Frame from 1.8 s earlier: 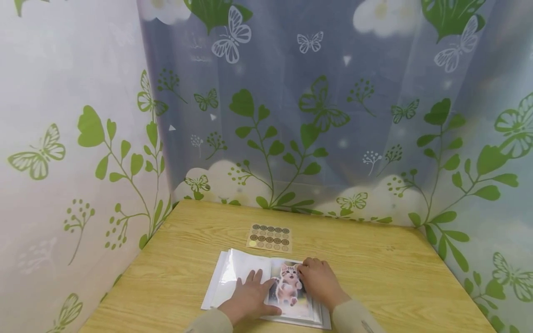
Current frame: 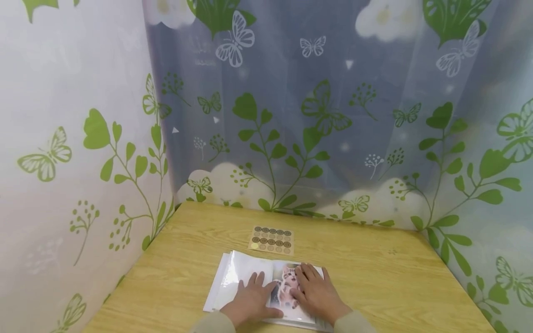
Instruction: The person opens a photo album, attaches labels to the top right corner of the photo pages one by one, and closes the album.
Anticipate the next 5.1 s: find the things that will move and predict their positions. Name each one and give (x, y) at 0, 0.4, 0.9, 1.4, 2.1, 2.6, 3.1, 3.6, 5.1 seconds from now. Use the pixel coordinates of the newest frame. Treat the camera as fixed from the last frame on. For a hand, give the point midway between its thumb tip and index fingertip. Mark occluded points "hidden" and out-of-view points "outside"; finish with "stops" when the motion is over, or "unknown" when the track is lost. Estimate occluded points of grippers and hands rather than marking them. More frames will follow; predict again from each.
right hand: (293, 272) (294, 274) (298, 275) (298, 272) (292, 271) (295, 273) (301, 275) (313, 274) (313, 273)

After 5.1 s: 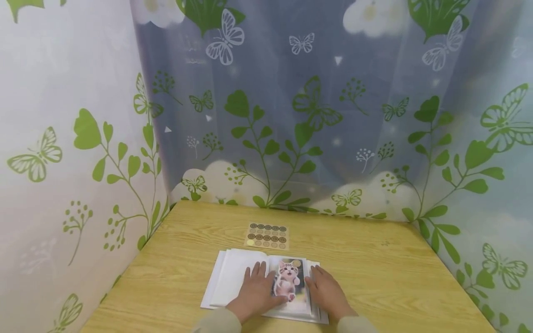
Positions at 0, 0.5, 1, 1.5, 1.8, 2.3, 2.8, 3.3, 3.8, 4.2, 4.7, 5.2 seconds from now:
left hand: (281, 278) (291, 282) (290, 283) (288, 286) (287, 286) (289, 287) (287, 288) (286, 289) (286, 287) (283, 289) (278, 283) (272, 284)

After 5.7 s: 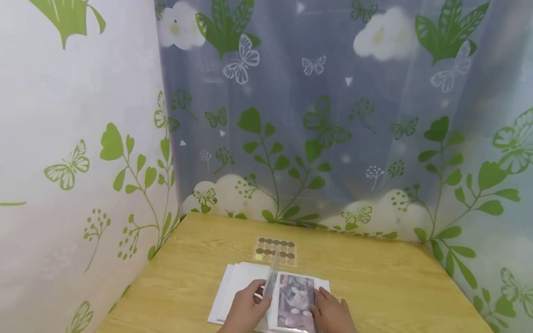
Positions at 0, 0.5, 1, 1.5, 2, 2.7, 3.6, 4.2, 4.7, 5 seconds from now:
white photo album: (273, 301) (279, 301) (282, 303) (286, 306) (286, 302) stops
left hand: (270, 283) (242, 287) (239, 297) (241, 307) (234, 308) (235, 273) (256, 250) (258, 254) (263, 250) (255, 250)
right hand: (312, 292) (316, 293) (320, 295) (324, 299) (327, 296) (321, 277) (295, 258) (292, 266) (294, 272) (294, 266)

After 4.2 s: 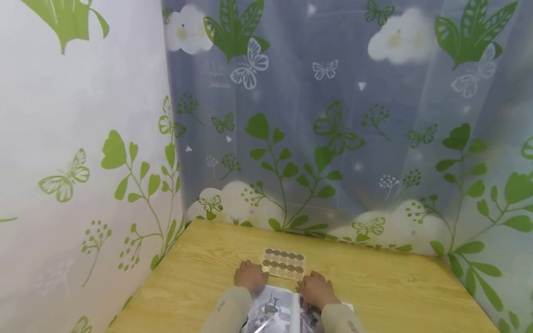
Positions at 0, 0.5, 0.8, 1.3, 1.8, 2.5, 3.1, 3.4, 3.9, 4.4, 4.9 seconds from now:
sheet of round brown stickers: (284, 264) (286, 268) (286, 269) (288, 266) (288, 264) (285, 264) (288, 270) (287, 271) (287, 272) (293, 268) (295, 268)
left hand: (264, 265) (270, 261) (262, 261) (268, 260) (270, 259) (268, 261) (271, 265) (272, 264) (279, 271) (284, 275) (288, 275)

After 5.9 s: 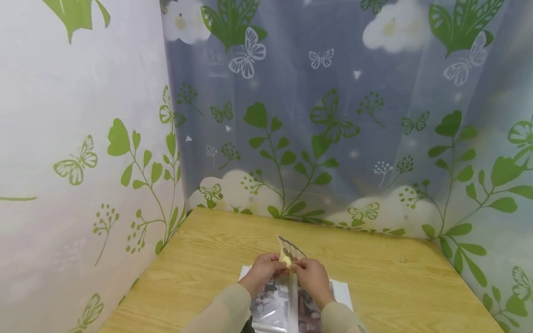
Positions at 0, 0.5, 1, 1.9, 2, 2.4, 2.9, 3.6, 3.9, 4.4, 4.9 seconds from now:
round tan sticker label: (291, 265) (294, 266) (297, 264) (311, 262) (311, 262) (309, 265) (306, 267) (301, 266) (296, 266) (287, 268) (283, 273)
left hand: (287, 258) (285, 259) (283, 258) (270, 242) (266, 241) (263, 246) (271, 256) (270, 296) stops
right hand: (290, 260) (293, 261) (295, 258) (310, 255) (310, 256) (310, 258) (308, 260) (302, 260) (296, 263) (287, 263) (282, 271)

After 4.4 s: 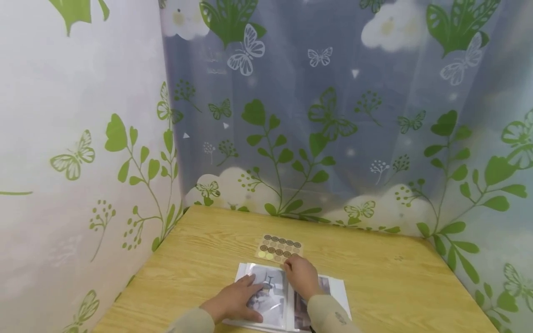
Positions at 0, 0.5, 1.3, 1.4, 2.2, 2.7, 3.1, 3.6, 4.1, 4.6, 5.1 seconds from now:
right hand: (284, 260) (280, 268) (277, 276) (277, 276) (272, 274) (270, 277) (270, 283) (276, 282) (278, 278) (275, 274) (273, 275)

